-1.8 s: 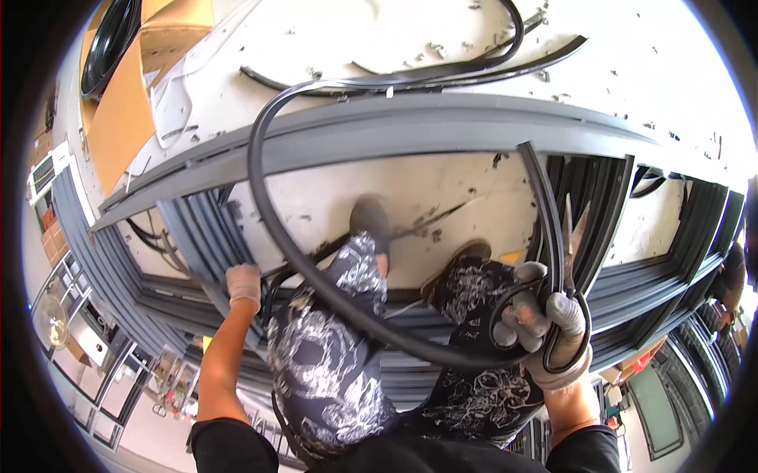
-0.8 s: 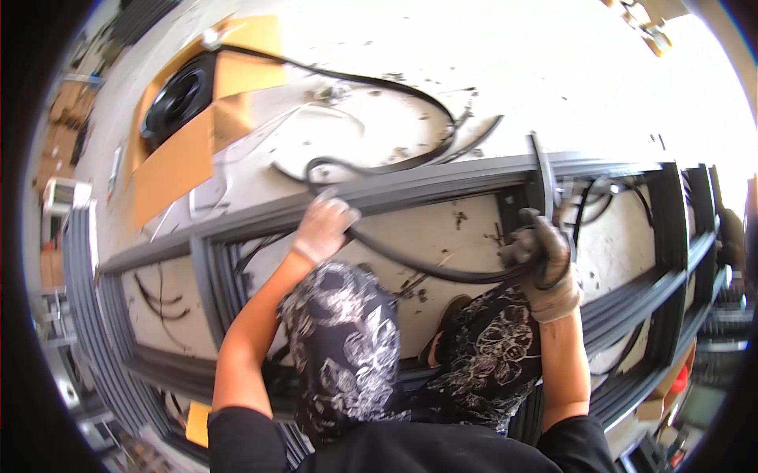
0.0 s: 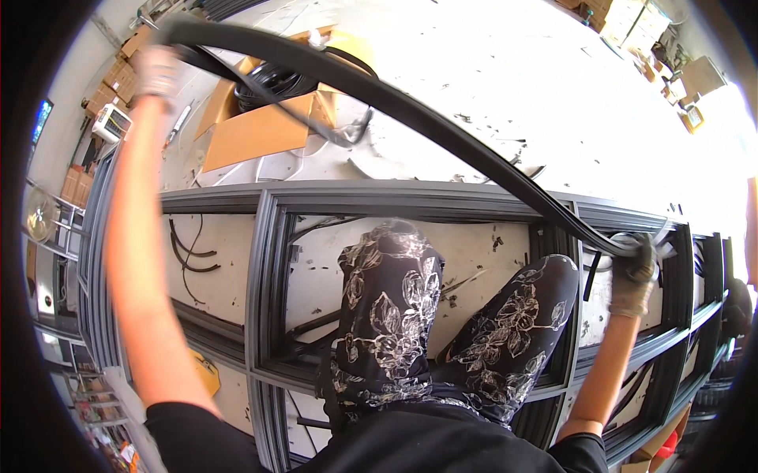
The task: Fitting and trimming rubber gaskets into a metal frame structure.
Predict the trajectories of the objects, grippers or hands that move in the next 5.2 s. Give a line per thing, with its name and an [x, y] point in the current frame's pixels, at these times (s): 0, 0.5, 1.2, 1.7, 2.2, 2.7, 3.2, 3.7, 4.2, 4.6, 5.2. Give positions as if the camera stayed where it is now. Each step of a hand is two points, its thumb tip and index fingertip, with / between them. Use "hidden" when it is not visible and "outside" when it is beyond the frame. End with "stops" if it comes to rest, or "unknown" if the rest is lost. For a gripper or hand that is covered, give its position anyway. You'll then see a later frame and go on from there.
metal scissors with black handles: [646, 248] [517, 203] [557, 194] [559, 207] [555, 197] [564, 210] [572, 202] [571, 201] [570, 202] [556, 203] [545, 202]
long black rubber gasket strip: [403, 109] [302, 277] [380, 202] [410, 240] [402, 205] [380, 204] [372, 203] [374, 200] [376, 199] [378, 202] [390, 208]
left hand: [160, 57]/[160, 53] [99, 313]/[98, 309] [200, 230]/[199, 213] [229, 248]/[229, 235] [231, 210]/[235, 200] [250, 210]/[250, 203] [254, 203]/[253, 196] [254, 197]/[247, 202] [255, 200]/[247, 202] [250, 198]/[242, 199] [247, 194]/[239, 198]
right hand: [641, 242]/[637, 236] [494, 196]/[485, 198] [537, 198]/[536, 200] [544, 215]/[544, 221] [535, 226]/[535, 223] [548, 219]/[552, 217] [553, 231]/[561, 215] [549, 223]/[559, 211] [549, 221]/[557, 214] [539, 219]/[543, 215] [538, 202]/[538, 204]

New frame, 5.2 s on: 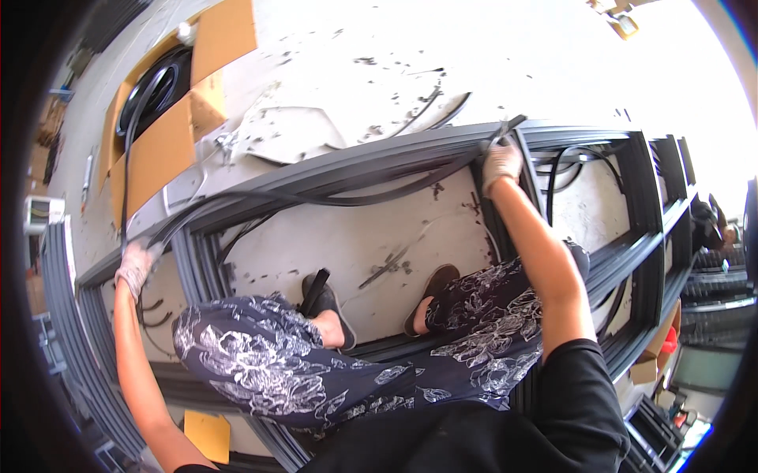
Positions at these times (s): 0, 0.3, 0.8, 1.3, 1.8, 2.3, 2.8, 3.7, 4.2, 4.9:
metal scissors with black handles: [500, 140] [543, 130] [400, 317] [388, 327] [392, 328] [392, 328] [393, 331] [633, 293] [645, 143] [535, 160]
long black rubber gasket strip: [320, 200] [352, 221] [356, 270] [356, 286] [359, 289] [360, 291] [266, 288] [444, 266] [346, 153] [354, 236]
left hand: [161, 244]/[157, 249] [325, 256]/[316, 268] [358, 289]/[355, 301] [356, 307]/[356, 315] [354, 314]/[356, 320] [357, 311]/[356, 325] [365, 320]/[365, 337] [388, 246]/[399, 221] [189, 166]/[194, 151] [206, 234]/[197, 215]
right hand: [492, 141]/[491, 143] [529, 134]/[530, 126] [392, 330]/[383, 316] [376, 339]/[366, 324] [381, 342]/[370, 326] [384, 344]/[383, 337] [382, 345]/[384, 343] [633, 298]/[653, 238] [645, 142]/[638, 134] [517, 157]/[526, 154]

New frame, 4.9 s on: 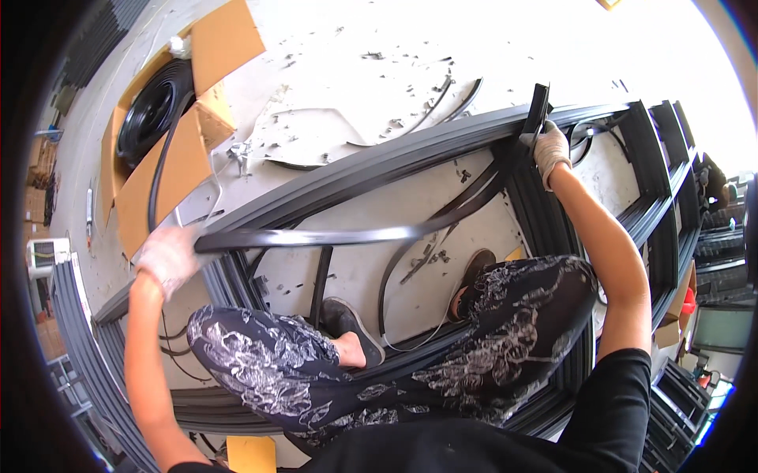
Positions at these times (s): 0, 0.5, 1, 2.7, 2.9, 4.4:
metal scissors with black handles: [539, 132] [449, 88] [522, 91] [523, 136] [518, 129] [541, 117]
long black rubber gasket strip: [367, 235] [291, 243] [378, 240] [358, 181] [336, 192] [267, 228]
left hand: [209, 256]/[198, 238] [140, 387]/[139, 382] [235, 325]/[230, 326] [180, 283]/[175, 278] [182, 289]/[177, 281] [247, 294]/[247, 297]
right hand: [521, 132]/[529, 127] [427, 84]/[435, 82] [517, 98]/[521, 95] [519, 128]/[524, 131] [504, 142]/[509, 135] [558, 128]/[562, 128]

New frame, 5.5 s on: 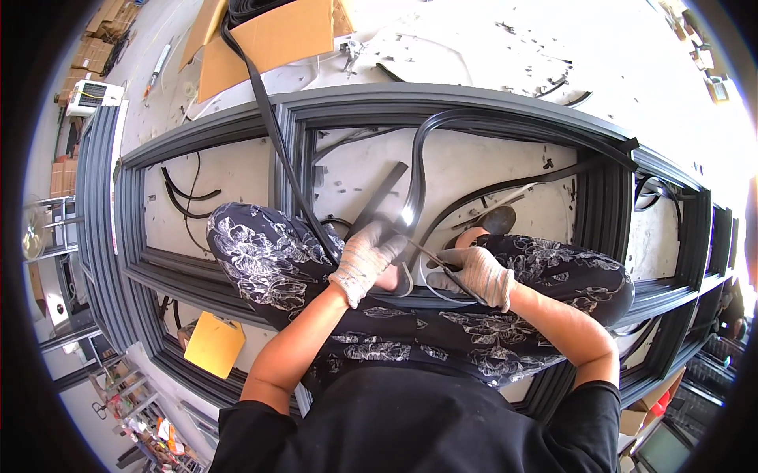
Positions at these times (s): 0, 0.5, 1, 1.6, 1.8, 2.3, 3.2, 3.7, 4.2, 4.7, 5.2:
metal scissors with black handles: [441, 264] [439, 267] [433, 275] [467, 235] [456, 227] [507, 197] [597, 172] [593, 186] [548, 193] [575, 152] [574, 145]
long black rubber gasket strip: [417, 189] [415, 198] [410, 199] [296, 149] [293, 159] [348, 149] [461, 207] [504, 233] [498, 195] [485, 161] [447, 112]
left hand: [401, 239]/[396, 240] [400, 250]/[402, 250] [398, 257]/[400, 264] [397, 213]/[401, 225] [430, 184]/[444, 181] [497, 166]/[516, 161] [408, 247]/[398, 229] [472, 284]/[460, 297] [475, 232]/[460, 225] [401, 209]/[387, 220] [248, 142]/[236, 140]
right hand: [430, 282]/[433, 269] [430, 279]/[423, 266] [426, 291]/[425, 277] [445, 257]/[445, 231] [431, 249]/[443, 211] [468, 215]/[492, 171] [592, 153]/[575, 158] [588, 167]/[575, 167] [531, 186]/[526, 186] [557, 136]/[563, 137] [563, 127]/[560, 131]

